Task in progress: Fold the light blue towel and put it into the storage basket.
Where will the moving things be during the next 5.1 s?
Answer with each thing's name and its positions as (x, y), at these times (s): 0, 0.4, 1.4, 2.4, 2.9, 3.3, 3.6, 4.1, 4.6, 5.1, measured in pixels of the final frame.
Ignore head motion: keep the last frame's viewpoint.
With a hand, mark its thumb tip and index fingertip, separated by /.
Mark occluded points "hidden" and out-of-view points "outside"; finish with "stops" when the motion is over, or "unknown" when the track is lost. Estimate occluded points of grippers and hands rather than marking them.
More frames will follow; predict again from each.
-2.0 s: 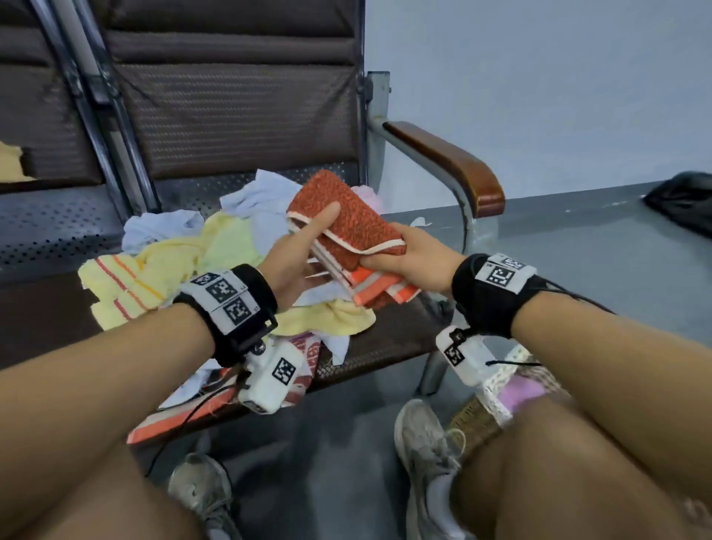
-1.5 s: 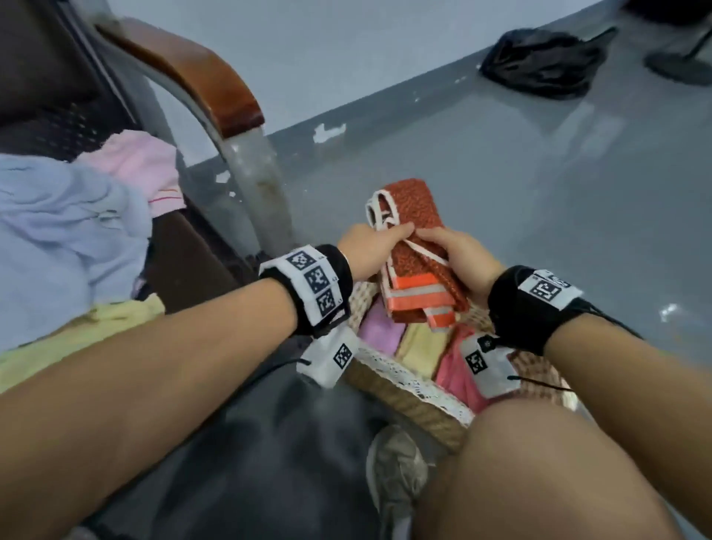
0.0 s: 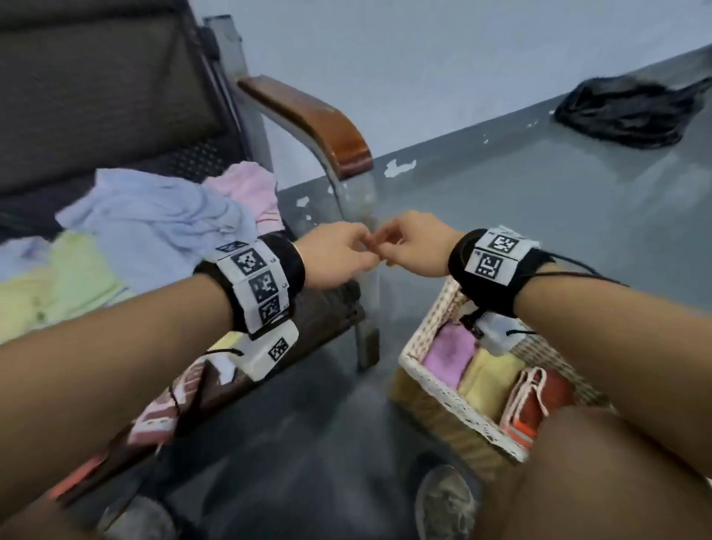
light blue towel: (161, 225) (161, 225) (192, 252) (237, 275) (208, 254) (198, 264) (192, 267) (200, 284) (161, 253) (170, 258)
left hand: (379, 258)/(377, 253) (210, 308)/(209, 293) (107, 285)/(114, 254) (156, 289)/(144, 303) (28, 216)/(59, 214) (48, 226)/(55, 228) (21, 220)/(33, 214) (36, 193)/(36, 186) outside outside
right hand: (376, 249)/(371, 252) (211, 295)/(213, 284) (87, 204)/(91, 231) (163, 210)/(146, 220) (161, 197)/(167, 193) (144, 217)/(147, 228) (138, 230)/(117, 224) (82, 270)/(114, 290) (106, 190)/(125, 216) (192, 233)/(210, 241)

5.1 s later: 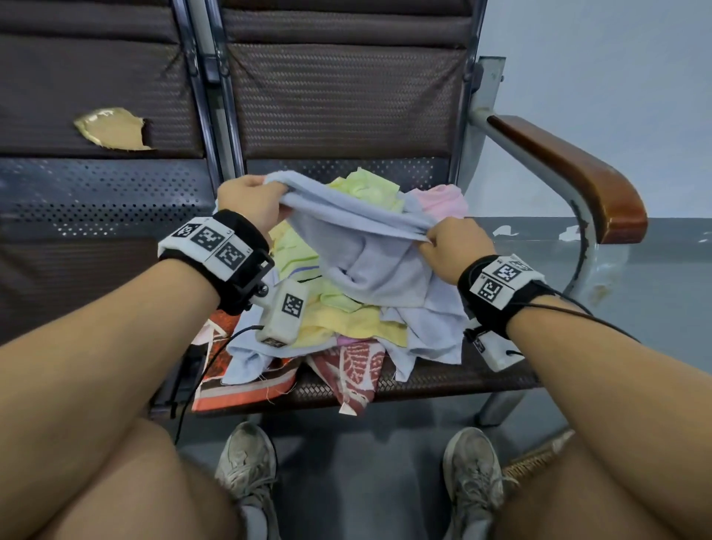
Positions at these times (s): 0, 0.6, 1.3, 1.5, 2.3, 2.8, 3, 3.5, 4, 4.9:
light blue towel: (362, 247) (354, 248) (357, 237) (366, 210) (363, 165) (381, 211) (381, 193) (395, 211) (401, 227) (381, 313)
left hand: (283, 185)/(287, 183) (283, 182)/(286, 199) (283, 170)/(260, 172) (290, 165)/(295, 142) outside/(243, 54) (245, 60)/(221, 89) (304, 40)/(301, 69) (359, 117)/(360, 101) (385, 92)/(389, 95) (336, 326)/(351, 326)
right hand: (425, 241)/(434, 253) (425, 252)/(439, 265) (446, 213)/(438, 212) (468, 181)/(456, 168) (497, 66)/(520, 113) (469, 101)/(490, 149) (468, 98)/(455, 130) (432, 144)/(394, 129) (457, 135)/(460, 143) (420, 330)/(421, 337)

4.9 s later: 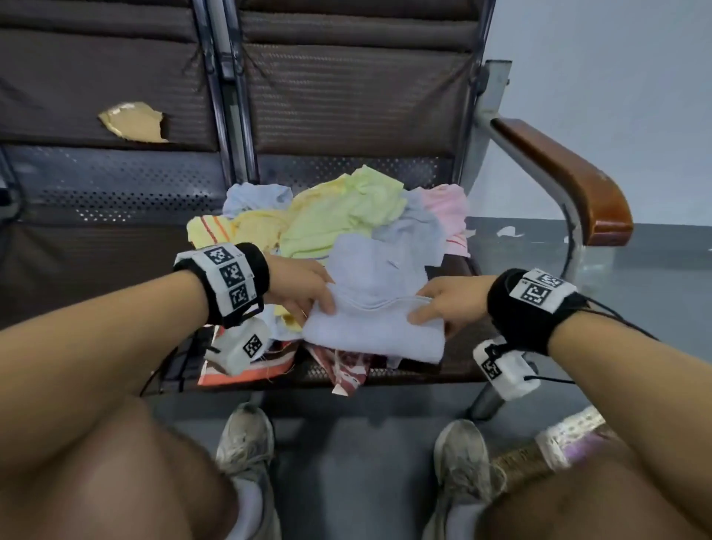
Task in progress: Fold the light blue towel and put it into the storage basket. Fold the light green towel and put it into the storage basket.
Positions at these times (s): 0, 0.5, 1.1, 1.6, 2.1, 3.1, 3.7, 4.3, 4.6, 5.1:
light blue towel: (375, 303) (379, 272) (376, 270) (380, 282) (380, 279) (410, 253) (681, 450) (613, 476) (619, 476) (619, 476)
left hand: (332, 312)/(346, 314) (343, 239)/(343, 244) (346, 306)/(361, 265) (343, 256)/(327, 271) (355, 265)/(350, 247) (404, 232)/(401, 231) (680, 424)/(652, 419) (611, 443)/(616, 445) (653, 451)/(643, 456) (507, 285)/(507, 285)
right hand: (411, 321)/(412, 327) (411, 248)/(417, 256) (391, 321)/(393, 277) (419, 269)/(424, 281) (400, 271)/(414, 270) (417, 233)/(409, 221) (678, 441)/(654, 431) (605, 465)/(594, 473) (648, 448)/(639, 462) (519, 279)/(511, 286)

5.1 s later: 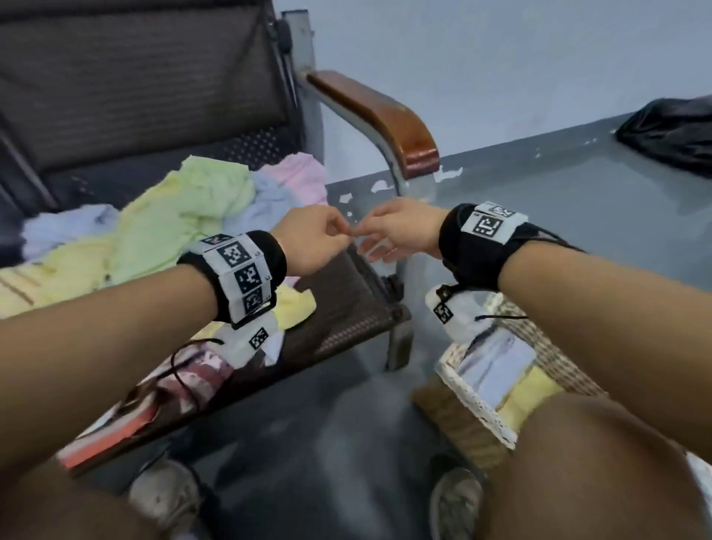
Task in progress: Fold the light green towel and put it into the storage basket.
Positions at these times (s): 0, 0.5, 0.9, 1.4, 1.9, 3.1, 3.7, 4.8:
light green towel: (178, 217) (178, 217) (196, 233) (219, 221) (269, 242) (297, 256) (282, 263) (263, 262)
left hand: (348, 240)/(351, 239) (185, 323)/(179, 289) (153, 303)/(146, 312) (167, 260)/(169, 229) (205, 229)/(202, 242) (181, 210)/(149, 235) (183, 190)/(192, 199) (141, 206)/(139, 205)
right hand: (356, 229)/(356, 238) (206, 312)/(222, 280) (194, 281)/(209, 282) (182, 219)/(173, 236) (271, 244)/(278, 264) (272, 185)/(291, 205) (188, 246)/(214, 254) (209, 217)/(213, 204)

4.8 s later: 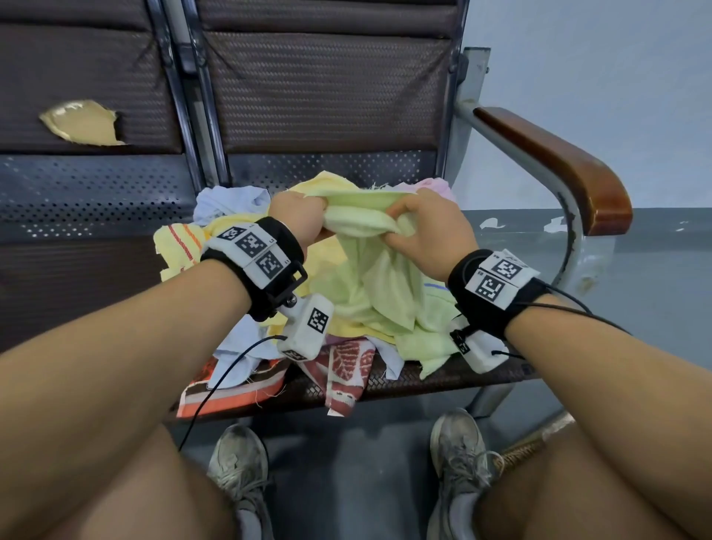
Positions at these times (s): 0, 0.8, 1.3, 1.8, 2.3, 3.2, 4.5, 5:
light green towel: (378, 273) (390, 275) (384, 270) (381, 275) (389, 277) (380, 272) (369, 175) (382, 170)
left hand: (325, 204)/(327, 203) (369, 201)/(377, 204) (316, 206)/(327, 198) (308, 202)/(316, 206) (322, 210)/(323, 228) (272, 212)/(283, 206) (263, 55)/(266, 48) (257, 10)/(252, 16)
right hand: (384, 228)/(388, 217) (398, 228)/(395, 243) (434, 230)/(441, 247) (441, 255)/(443, 262) (425, 250)/(446, 272) (442, 252)/(469, 274) (485, 44)/(508, 90) (491, 9)/(521, 63)

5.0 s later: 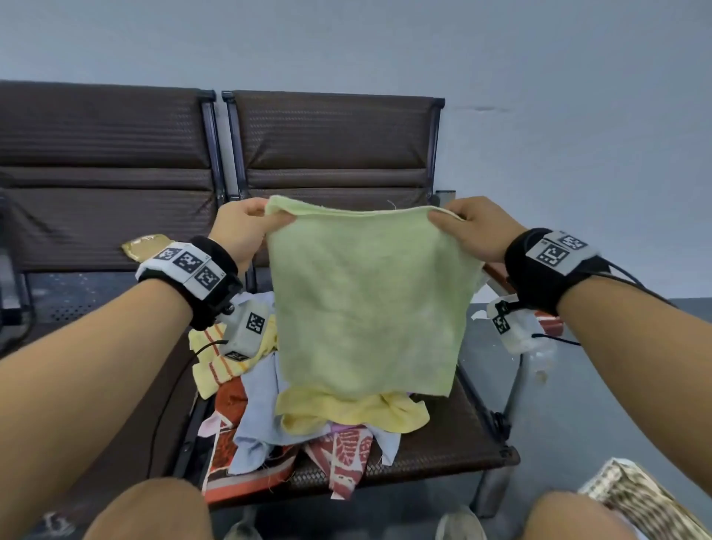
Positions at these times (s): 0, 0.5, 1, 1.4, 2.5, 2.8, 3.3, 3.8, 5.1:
light green towel: (369, 298) (376, 310) (386, 331) (378, 300) (364, 389) (359, 374) (358, 382) (355, 387) (422, 359)
left hand: (294, 212)/(290, 212) (370, 228)/(374, 255) (360, 275)/(367, 263) (361, 216)/(361, 228) (335, 351)/(334, 358) (332, 332)/(328, 340) (333, 407)/(340, 379) (330, 357)/(320, 379) (418, 331)/(416, 326)
right hand: (429, 211)/(452, 235) (387, 224)/(385, 236) (401, 267)/(377, 264) (414, 237)/(422, 243) (397, 372)/(397, 368) (386, 346)/(389, 336) (380, 427)/(373, 380) (383, 377)/(388, 385) (429, 352)/(427, 336)

